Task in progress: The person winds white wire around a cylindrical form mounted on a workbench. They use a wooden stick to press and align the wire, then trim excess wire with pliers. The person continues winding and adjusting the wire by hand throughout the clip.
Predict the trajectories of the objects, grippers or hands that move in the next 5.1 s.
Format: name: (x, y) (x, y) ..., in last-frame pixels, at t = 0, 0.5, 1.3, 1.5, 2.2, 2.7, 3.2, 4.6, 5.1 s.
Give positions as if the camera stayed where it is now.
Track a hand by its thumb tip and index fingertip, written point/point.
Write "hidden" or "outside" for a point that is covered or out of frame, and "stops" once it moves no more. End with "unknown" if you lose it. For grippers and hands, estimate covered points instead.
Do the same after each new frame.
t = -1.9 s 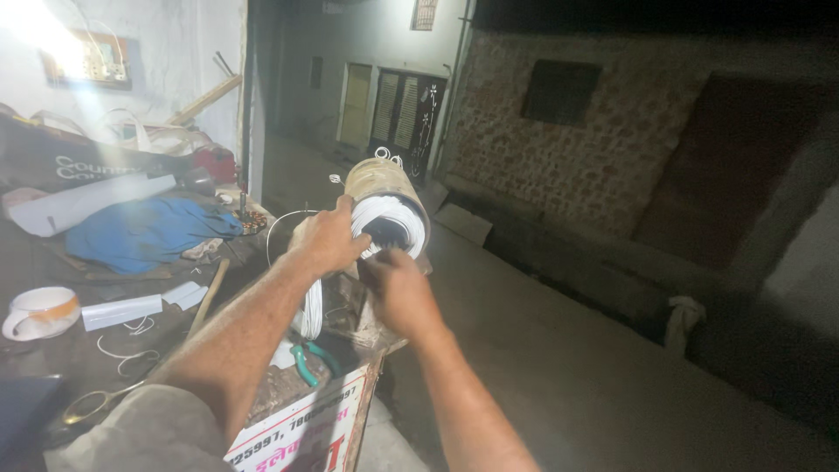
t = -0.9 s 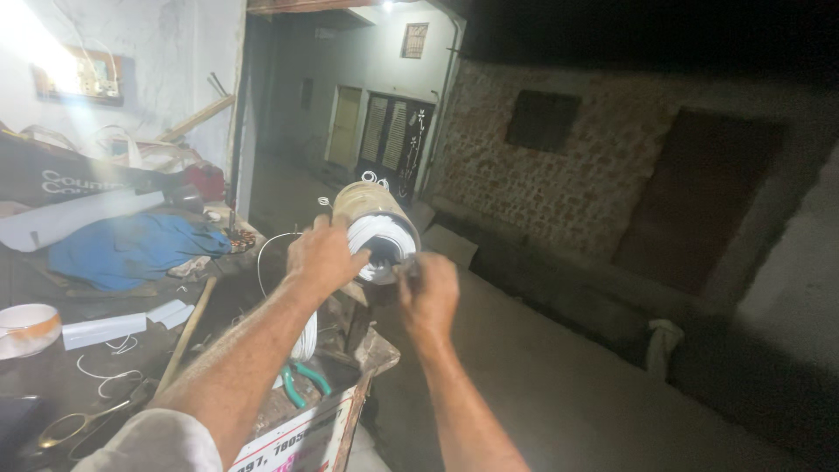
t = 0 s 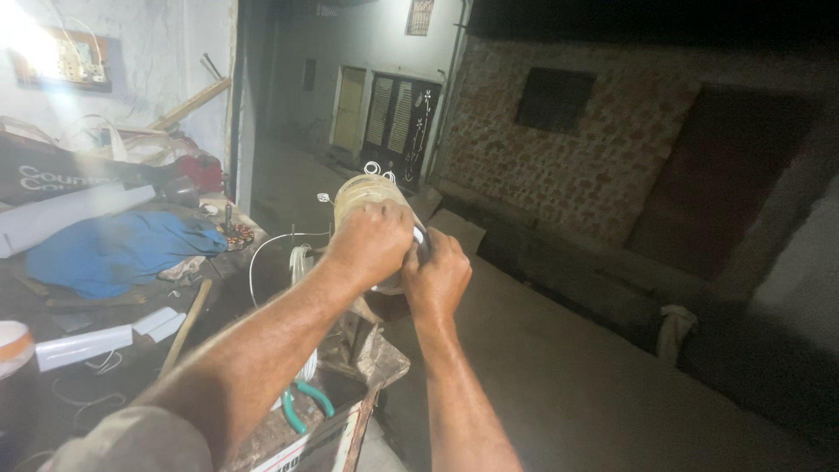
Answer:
cylindrical motor stator with white wire windings: (374, 216) (378, 232) (389, 238) (390, 242) (393, 238) (372, 235) (398, 235) (382, 249) (377, 246)
left hand: (403, 241)/(395, 219) (380, 259)/(367, 207) (315, 270)/(318, 229) (317, 263)/(306, 234) (342, 254)/(315, 224) (387, 302)/(371, 295) (287, 253)/(286, 247) (391, 306)/(328, 242) (382, 299)/(317, 242)
right hand: (416, 244)/(428, 228) (412, 269)/(429, 248) (367, 332)/(379, 304) (355, 341)/(370, 308) (385, 334)/(398, 292) (423, 301)/(434, 289) (485, 298)/(501, 277) (408, 290)/(445, 276) (399, 278)/(432, 282)

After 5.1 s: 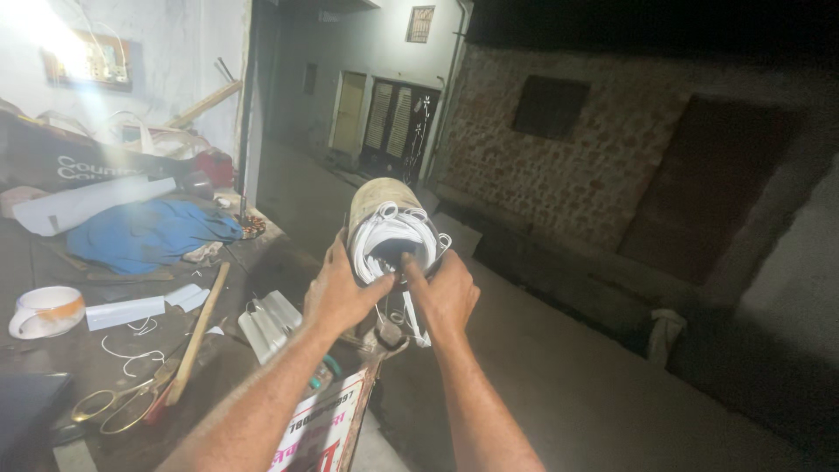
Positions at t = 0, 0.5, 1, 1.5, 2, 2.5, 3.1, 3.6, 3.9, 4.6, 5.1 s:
white insulation paper strip: hidden hidden (278, 333) (282, 322) (351, 354) (381, 379) (474, 356) (462, 374) (464, 367) (451, 304) (432, 293)
left hand: (393, 279)/(336, 228) (350, 301)/(325, 250) (268, 346)/(270, 323) (272, 316)/(254, 295) (338, 350)/(291, 285) (376, 367)/(344, 311) (382, 269)/(357, 221) (367, 263)/(367, 211) (380, 249)/(395, 217) (384, 267)/(383, 209) (398, 299)/(395, 276)
right hand: (408, 260)/(437, 266) (419, 266)/(443, 269) (378, 434)/(382, 427) unknown

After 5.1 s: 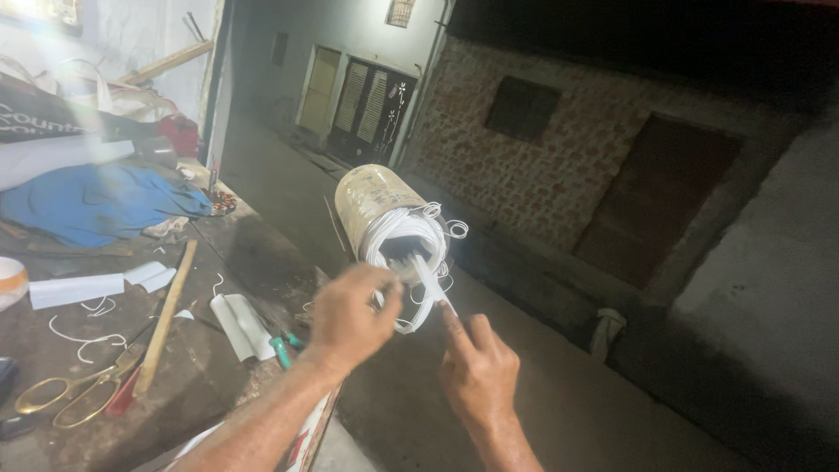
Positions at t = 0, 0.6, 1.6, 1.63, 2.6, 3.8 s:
white insulation paper strip: (433, 285) (450, 289) (431, 264) (431, 263) (426, 259) (426, 255)
left hand: (399, 289)/(398, 265) (408, 276)/(397, 212) (416, 314)/(429, 275) (416, 314)/(429, 276) (415, 315)/(424, 283) (406, 319)/(400, 309)
right hand: (459, 340)/(445, 305) (479, 331)/(471, 309) (449, 312)/(445, 280) (449, 312)/(445, 280) (456, 299)/(440, 271) (444, 284)/(441, 268)

